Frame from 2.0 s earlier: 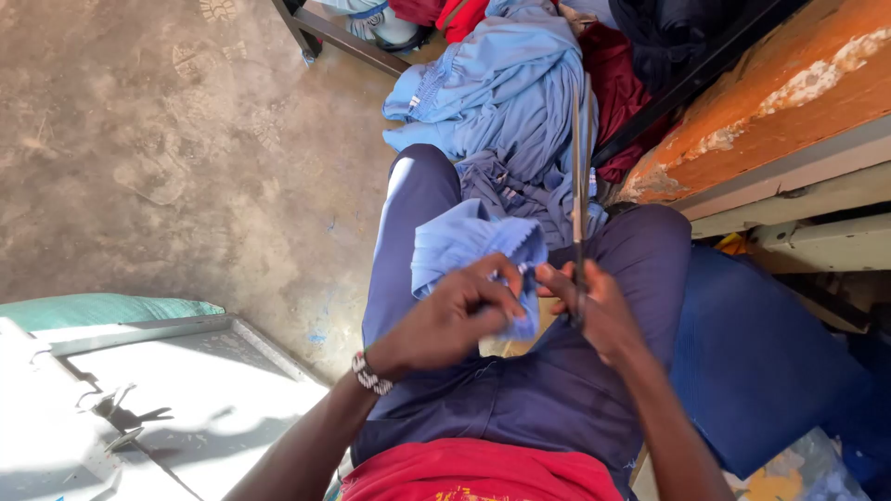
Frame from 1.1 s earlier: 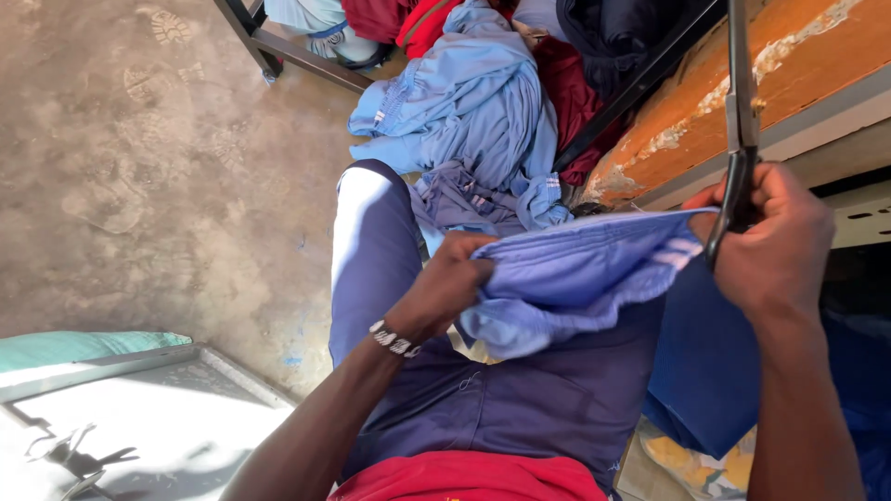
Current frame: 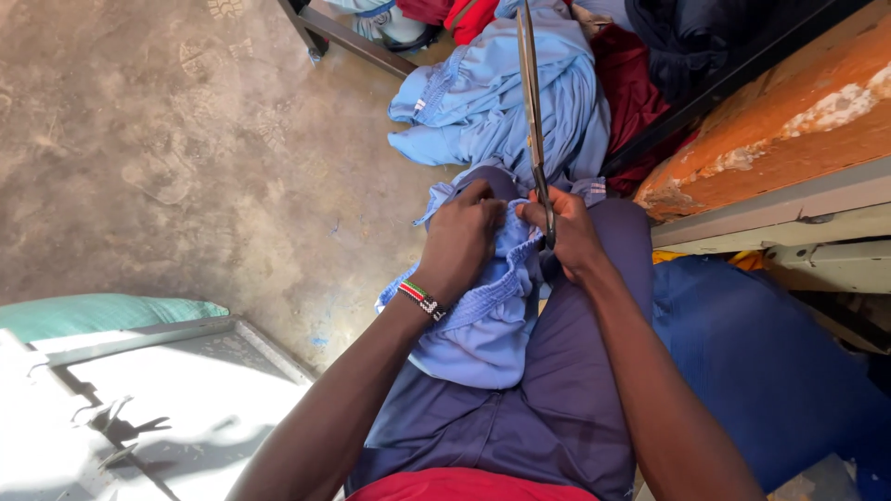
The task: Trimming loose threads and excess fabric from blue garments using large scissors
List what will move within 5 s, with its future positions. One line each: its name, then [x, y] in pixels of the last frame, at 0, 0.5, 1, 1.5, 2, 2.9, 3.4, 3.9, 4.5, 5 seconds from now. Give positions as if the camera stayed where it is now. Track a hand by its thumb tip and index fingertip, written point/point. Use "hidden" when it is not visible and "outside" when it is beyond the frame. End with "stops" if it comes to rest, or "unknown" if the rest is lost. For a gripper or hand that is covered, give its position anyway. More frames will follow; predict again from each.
large black-handled scissors: [536, 146] [538, 155] [525, 149] [536, 144] [648, 233] [615, 253] [623, 245] [598, 241] [604, 240] [586, 237]
light blue elastic-cuffed trousers: [484, 306] [467, 294] [487, 311] [488, 302] [485, 302] [482, 305] [481, 300] stops
left hand: [499, 215]/[502, 215] [367, 196]/[329, 162] [493, 234]/[489, 241] [494, 237]/[501, 219] [479, 222]/[481, 219] [475, 233]/[485, 218] [466, 208]/[471, 208] [462, 204]/[463, 207] [455, 235]/[449, 235] [441, 229]/[444, 236]
right hand: [517, 207]/[524, 213] [520, 209]/[530, 211] [525, 211]/[545, 211] [545, 214]/[579, 199] [682, 321]/[738, 291] [649, 336]/[709, 307] [653, 329]/[709, 302] [638, 310]/[695, 275] [650, 309]/[702, 263] [637, 305]/[688, 258]

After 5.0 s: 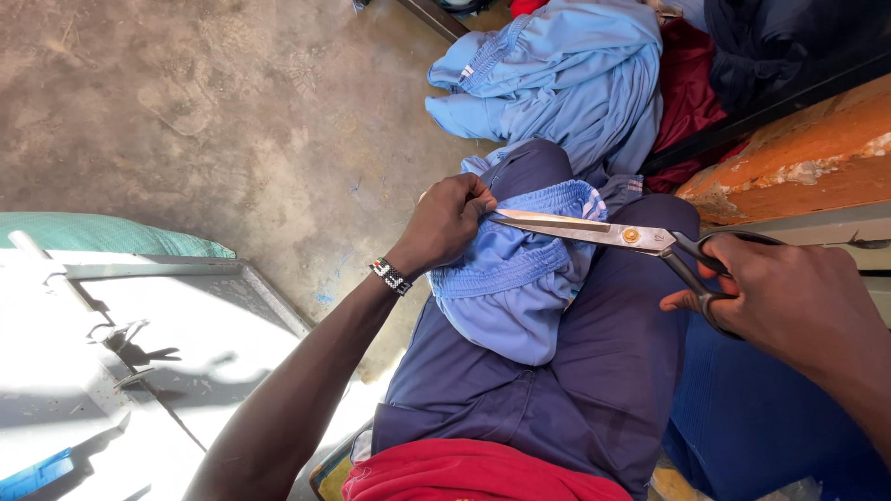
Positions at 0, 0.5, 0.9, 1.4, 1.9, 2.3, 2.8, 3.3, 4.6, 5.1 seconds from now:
large black-handled scissors: [629, 237] [604, 230] [618, 141] outside [595, 177] [587, 196] [585, 203] [638, 257] [634, 260] [627, 244]
light blue elastic-cuffed trousers: [508, 278] [505, 276] [506, 275] [604, 195] [461, 168] [518, 190] [528, 192] [524, 192] [517, 198] [513, 192]
left hand: [482, 204]/[484, 212] [477, 195]/[481, 202] [393, 207]/[394, 207] [500, 101]/[520, 72] [348, 205]/[341, 170] [450, 248]/[462, 214] [501, 227]/[494, 227] [490, 231]/[489, 229] [480, 251]/[479, 235] [479, 231]/[481, 232]
right hand: [672, 313]/[734, 274] [675, 285]/[697, 263] [601, 225]/[635, 213] [821, 175]/[867, 163] [569, 253]/[586, 237] [560, 264]/[584, 257] [562, 272]/[598, 264] [661, 326]/[707, 304] [663, 330]/[710, 305] [670, 319]/[728, 285]

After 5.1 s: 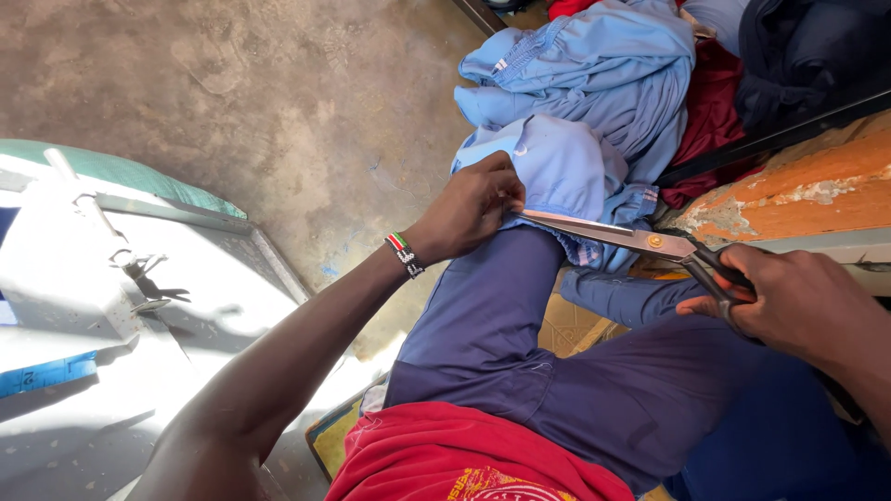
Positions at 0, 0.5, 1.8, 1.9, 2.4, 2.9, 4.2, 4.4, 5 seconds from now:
large black-handled scissors: [653, 242] [677, 244] [651, 223] [653, 224] [637, 229] [622, 236] [647, 252] [639, 259] [636, 245]
left hand: [513, 206]/[515, 206] [455, 174]/[464, 134] [497, 195]/[503, 201] [499, 197]/[504, 200] [506, 193]/[506, 202] [508, 200]/[507, 205] [477, 293]/[510, 293] [452, 252]/[482, 250] [469, 368]/[512, 372]
right hand: [687, 319]/[749, 293] [705, 323]/[768, 298] [686, 305]/[746, 272] [690, 306]/[749, 275] [671, 309]/[737, 285] [653, 317]/[720, 280] [649, 334]/[711, 328] [644, 341]/[707, 333] [643, 328]/[704, 317]

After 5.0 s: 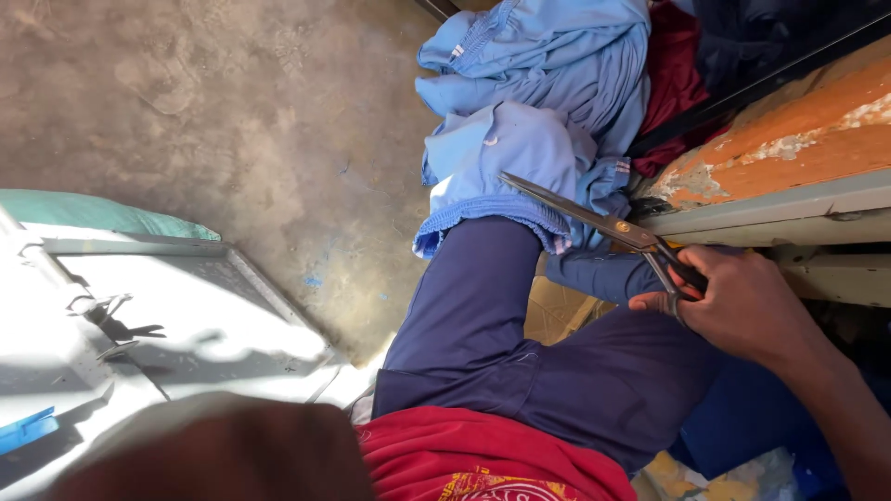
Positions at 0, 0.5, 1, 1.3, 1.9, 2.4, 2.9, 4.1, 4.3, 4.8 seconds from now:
large black-handled scissors: [621, 228] [672, 243] [672, 242] [646, 235] [627, 226] [617, 221] [682, 230] [647, 272] [639, 272] [652, 222]
light blue elastic-cuffed trousers: [501, 164] [544, 164] [540, 156] [541, 159] [531, 156] [528, 155] [524, 168] [560, 169] [558, 169] [520, 181]
left hand: [449, 375]/[493, 375] [527, 208]/[508, 195] [506, 186]/[507, 191] [506, 183]/[506, 186] [508, 190]/[509, 192] [503, 188]/[504, 190] [379, 219]/[361, 181] [539, 200]/[542, 193] [522, 204]/[536, 195] [359, 171]/[336, 206]
right hand: [635, 311]/[694, 294] [698, 330]/[765, 312] [698, 329]/[759, 310] [670, 318]/[727, 301] [657, 302]/[723, 279] [654, 285]/[712, 265] [685, 315]/[750, 300] [645, 351]/[699, 338] [643, 342]/[697, 330] [629, 297]/[666, 303]

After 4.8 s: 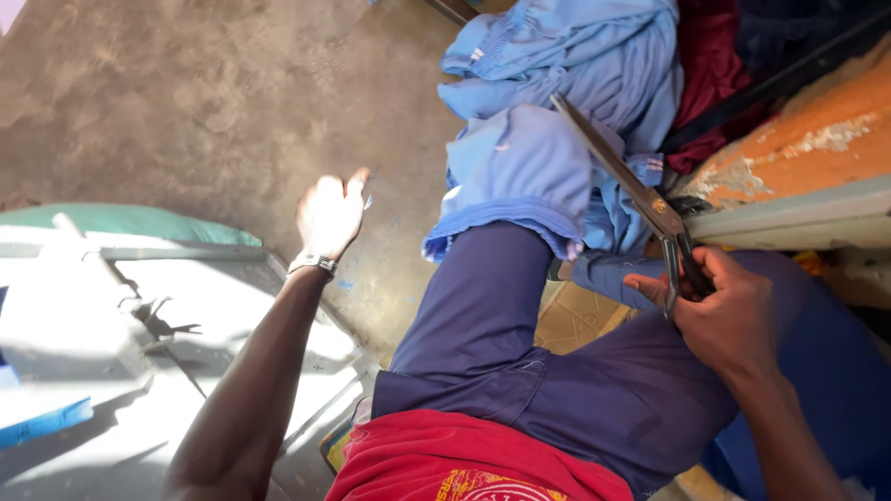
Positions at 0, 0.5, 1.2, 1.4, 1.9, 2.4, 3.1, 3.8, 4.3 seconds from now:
large black-handled scissors: [656, 207] [652, 160] outside [875, 321] [675, 206] [635, 193] [716, 196] [715, 200] [589, 178]
light blue elastic-cuffed trousers: [518, 174] [535, 176] [607, 287] [612, 314] [521, 271] [511, 264] [539, 258] [541, 200] [545, 208]
left hand: [363, 174]/[344, 209] [464, 224]/[469, 219] [586, 449]/[635, 446] [592, 267]/[596, 244] [518, 136]/[523, 134] [507, 135]/[512, 132] [493, 140]/[463, 66] [453, 159]/[453, 137] [525, 223]/[538, 204]
right hand: [634, 286]/[675, 290] [644, 244]/[662, 229] [829, 408]/[869, 371] [817, 421]/[871, 379] [670, 290]/[725, 278] [643, 267]/[701, 253] [683, 275]/[747, 276] [661, 267]/[686, 253] [575, 249]/[609, 242]

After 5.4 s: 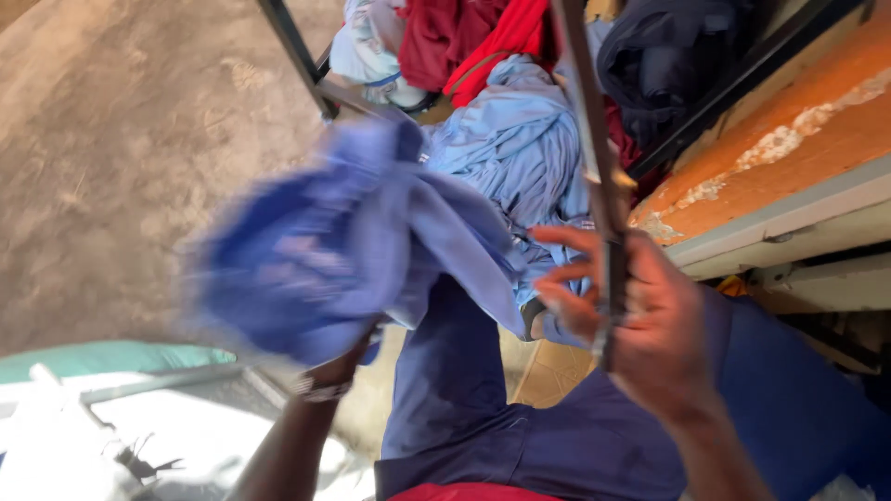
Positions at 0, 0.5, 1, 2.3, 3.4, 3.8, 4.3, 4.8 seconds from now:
large black-handled scissors: [607, 188] [693, 363] [662, 299] [582, 208] [624, 241] [550, 252] [533, 267] [597, 280]
light blue elastic-cuffed trousers: [341, 244] [430, 84] outside [482, 1] stops
periwinkle blue garment: hidden hidden hidden [492, 193] [497, 137] [519, 315] [501, 317] [477, 236]
right hand: [549, 309]/[570, 259] [656, 420]/[670, 419] [627, 347]/[637, 354] [565, 255]/[579, 265] [581, 292]/[589, 292] [522, 318]/[541, 318] [519, 324]/[537, 332] [559, 337]/[574, 334]

